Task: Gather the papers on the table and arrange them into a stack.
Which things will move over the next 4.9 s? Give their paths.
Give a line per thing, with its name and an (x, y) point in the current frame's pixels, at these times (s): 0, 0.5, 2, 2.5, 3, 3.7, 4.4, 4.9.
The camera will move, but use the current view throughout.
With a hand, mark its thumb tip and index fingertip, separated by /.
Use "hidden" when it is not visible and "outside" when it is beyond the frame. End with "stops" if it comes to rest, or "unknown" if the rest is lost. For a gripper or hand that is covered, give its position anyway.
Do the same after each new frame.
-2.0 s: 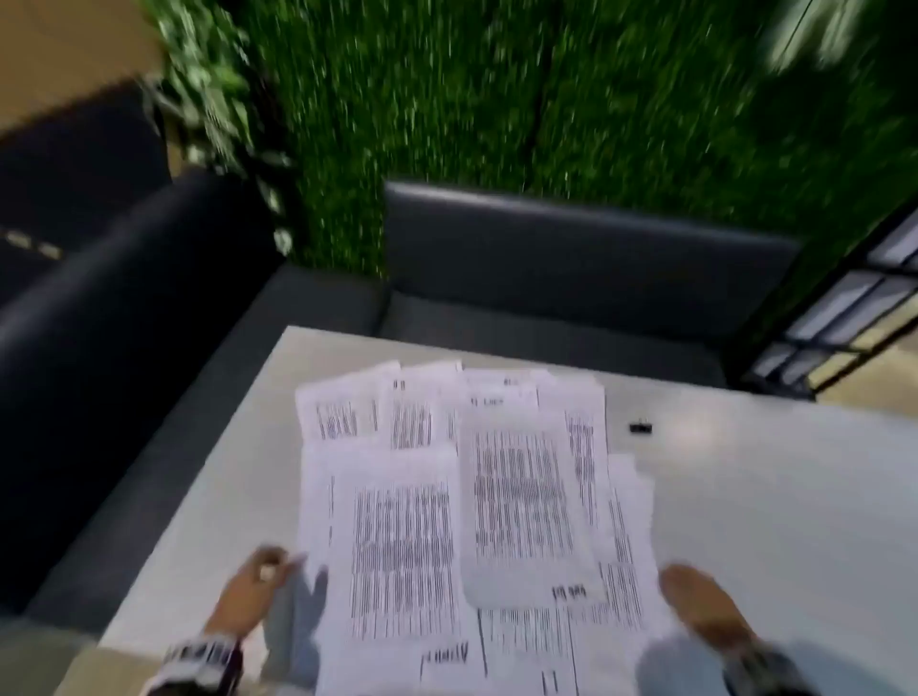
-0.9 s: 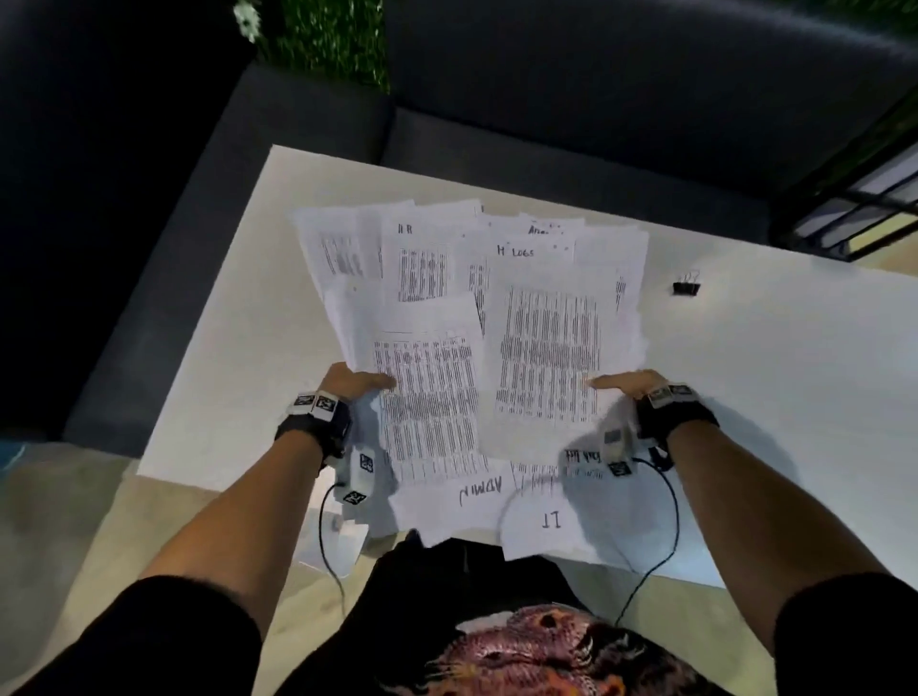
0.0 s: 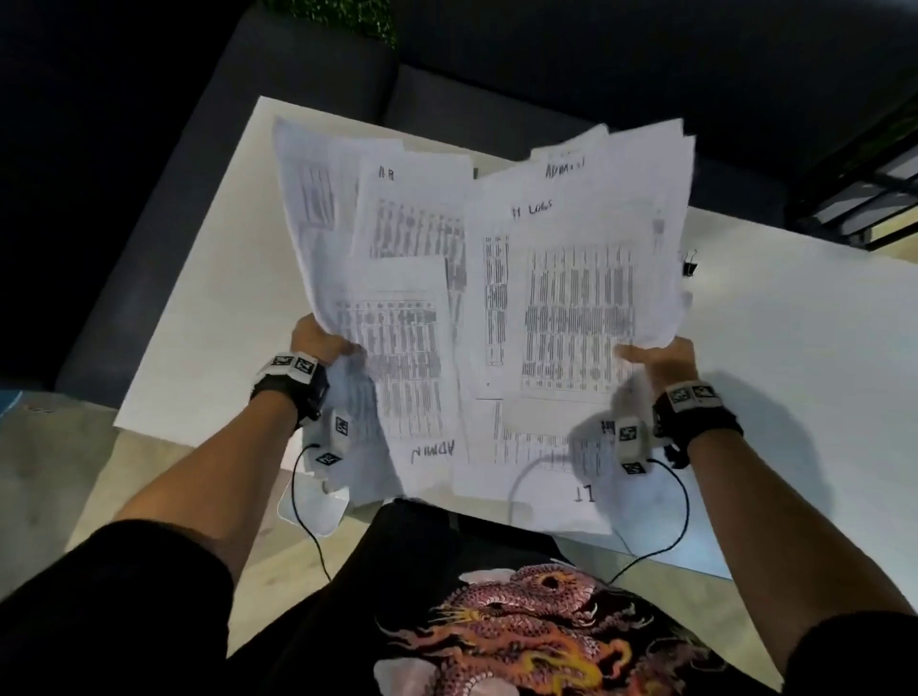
stack of printed white papers: (488, 327) (535, 306) (469, 340) (466, 346) (472, 348) (479, 340) (486, 308) (487, 324)
left hand: (362, 351)/(344, 335) (385, 352)/(357, 335) (415, 368)/(395, 356) (418, 357)/(383, 355) (425, 359)/(396, 354) (430, 364)/(412, 358) (434, 347)/(413, 340) (431, 351)/(419, 320)
right hand: (615, 354)/(642, 332) (653, 324)/(659, 322) (641, 309)/(673, 300) (709, 255)/(681, 257) (589, 289)/(583, 290) (538, 344)/(592, 329) (559, 308)/(556, 323) (517, 343)/(561, 328)

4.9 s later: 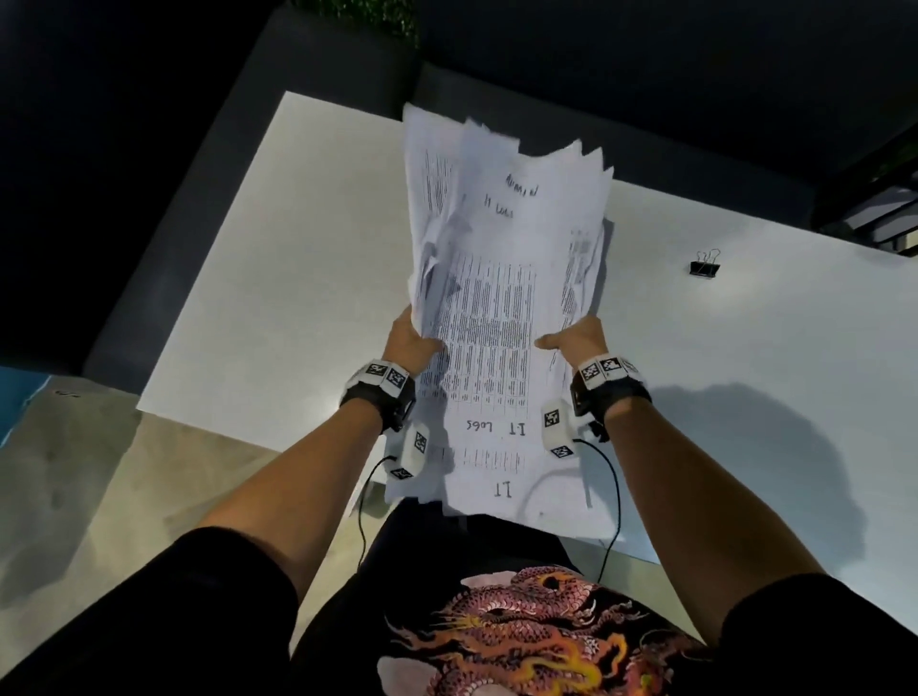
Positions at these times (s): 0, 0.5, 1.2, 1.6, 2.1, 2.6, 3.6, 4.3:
stack of printed white papers: (502, 319) (569, 137) (556, 196) (552, 154) (547, 83) (509, 129) (501, 175) (534, 165)
left hand: (445, 344)/(434, 313) (469, 235)/(439, 185) (464, 261)/(456, 227) unknown
right hand: (532, 339)/(577, 326) (611, 244)/(643, 228) (594, 243)/(635, 225) unknown

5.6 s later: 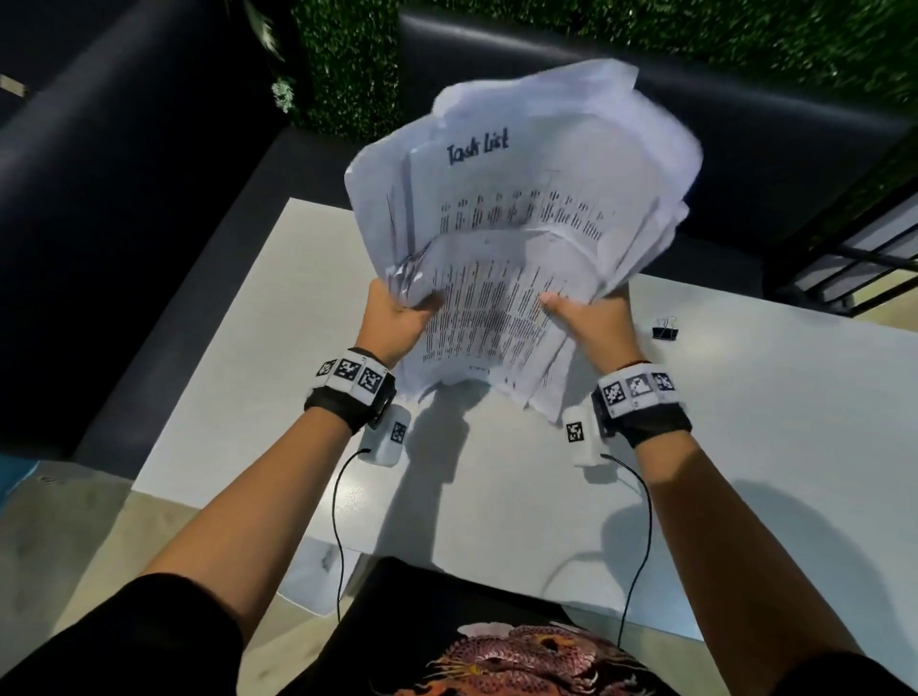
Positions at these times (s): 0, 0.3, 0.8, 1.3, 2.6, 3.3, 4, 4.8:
stack of printed white papers: (509, 241) (501, 266) (502, 269) (508, 196) (499, 251) (463, 261) (476, 255) (492, 268)
left hand: (451, 296)/(451, 264) (448, 316)/(423, 288) (432, 305)/(419, 269) (440, 253)/(436, 237) (446, 300)/(433, 267) (440, 304)/(430, 264) (421, 289)/(408, 286) (440, 310)/(419, 274)
right hand: (540, 296)/(557, 284) (532, 306)/(554, 278) (548, 319)/(564, 326) (567, 250)/(584, 239) (566, 311)/(584, 266) (472, 249)/(472, 128) (571, 280)/(664, 206) (542, 324)/(549, 311)

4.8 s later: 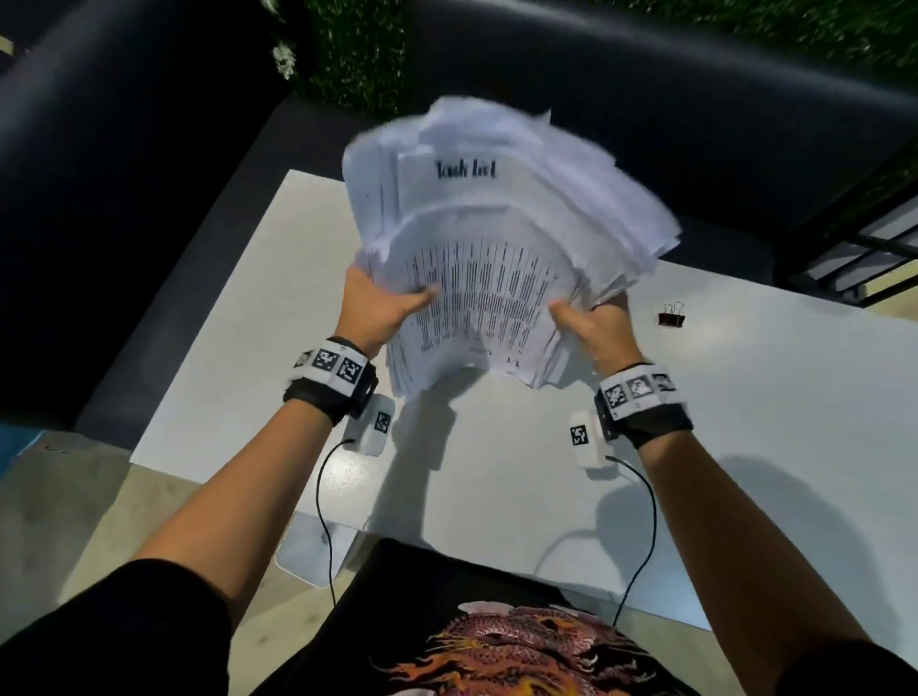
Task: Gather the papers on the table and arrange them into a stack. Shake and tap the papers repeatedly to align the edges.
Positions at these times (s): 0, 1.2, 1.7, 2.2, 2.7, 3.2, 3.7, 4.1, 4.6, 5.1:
stack of printed white papers: (495, 247) (468, 317) (461, 341) (455, 363) (488, 424) (481, 433) (493, 427) (501, 374) (495, 384) (503, 335)
left hand: (440, 289)/(419, 251) (418, 360)/(414, 343) unknown

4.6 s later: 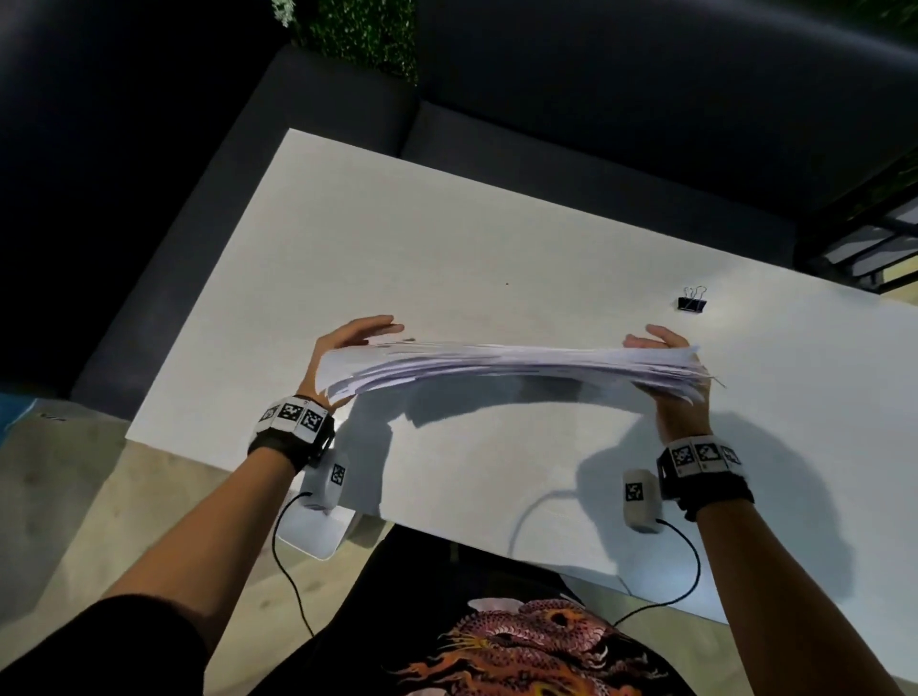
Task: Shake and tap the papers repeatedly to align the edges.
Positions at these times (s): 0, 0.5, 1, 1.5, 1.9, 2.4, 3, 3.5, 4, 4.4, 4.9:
stack of printed white papers: (509, 370) (518, 318) (504, 317) (504, 316) (507, 261) (504, 336) (506, 350) (509, 346) (498, 366) (504, 375) (519, 370)
left hand: (398, 351)/(392, 326) (406, 329)/(400, 312) (407, 330)/(395, 298) (409, 330)/(398, 299) (395, 301)/(381, 286) (390, 345)/(374, 313) (403, 333)/(403, 309) (441, 384)/(425, 321) (424, 412)/(425, 384) (453, 443)/(454, 436) (434, 407)/(404, 352)
right hand: (643, 344)/(638, 338) (613, 329)/(635, 311) (613, 332)/(624, 303) (622, 343)/(634, 331) (605, 331)/(621, 300) (616, 331)/(624, 311) (595, 330)/(601, 317) (608, 296)/(604, 272) (609, 369)/(625, 399) (540, 403)/(554, 402) (564, 399)/(573, 363)

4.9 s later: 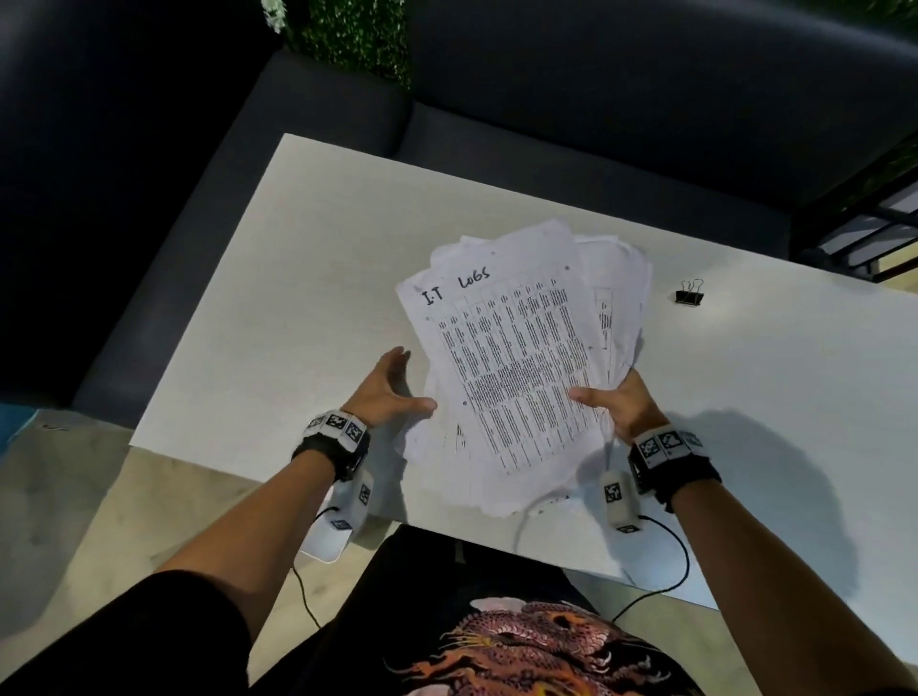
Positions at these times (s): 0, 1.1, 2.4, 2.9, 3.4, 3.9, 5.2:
stack of printed white papers: (519, 366) (541, 421) (524, 249) (522, 267) (526, 243) (507, 272) (479, 344)
left hand: (436, 405)/(404, 352) (498, 419)/(457, 423) (460, 261)/(458, 247) (442, 287)/(419, 229) (453, 263)/(449, 219) (437, 292)/(404, 250) (385, 345)/(399, 341)
right hand: (565, 394)/(572, 357) (583, 417)/(588, 426) (598, 267)/(608, 249) (598, 298)/(604, 277) (578, 255)/(591, 224) (561, 302)/(557, 306) (554, 381)/(566, 348)

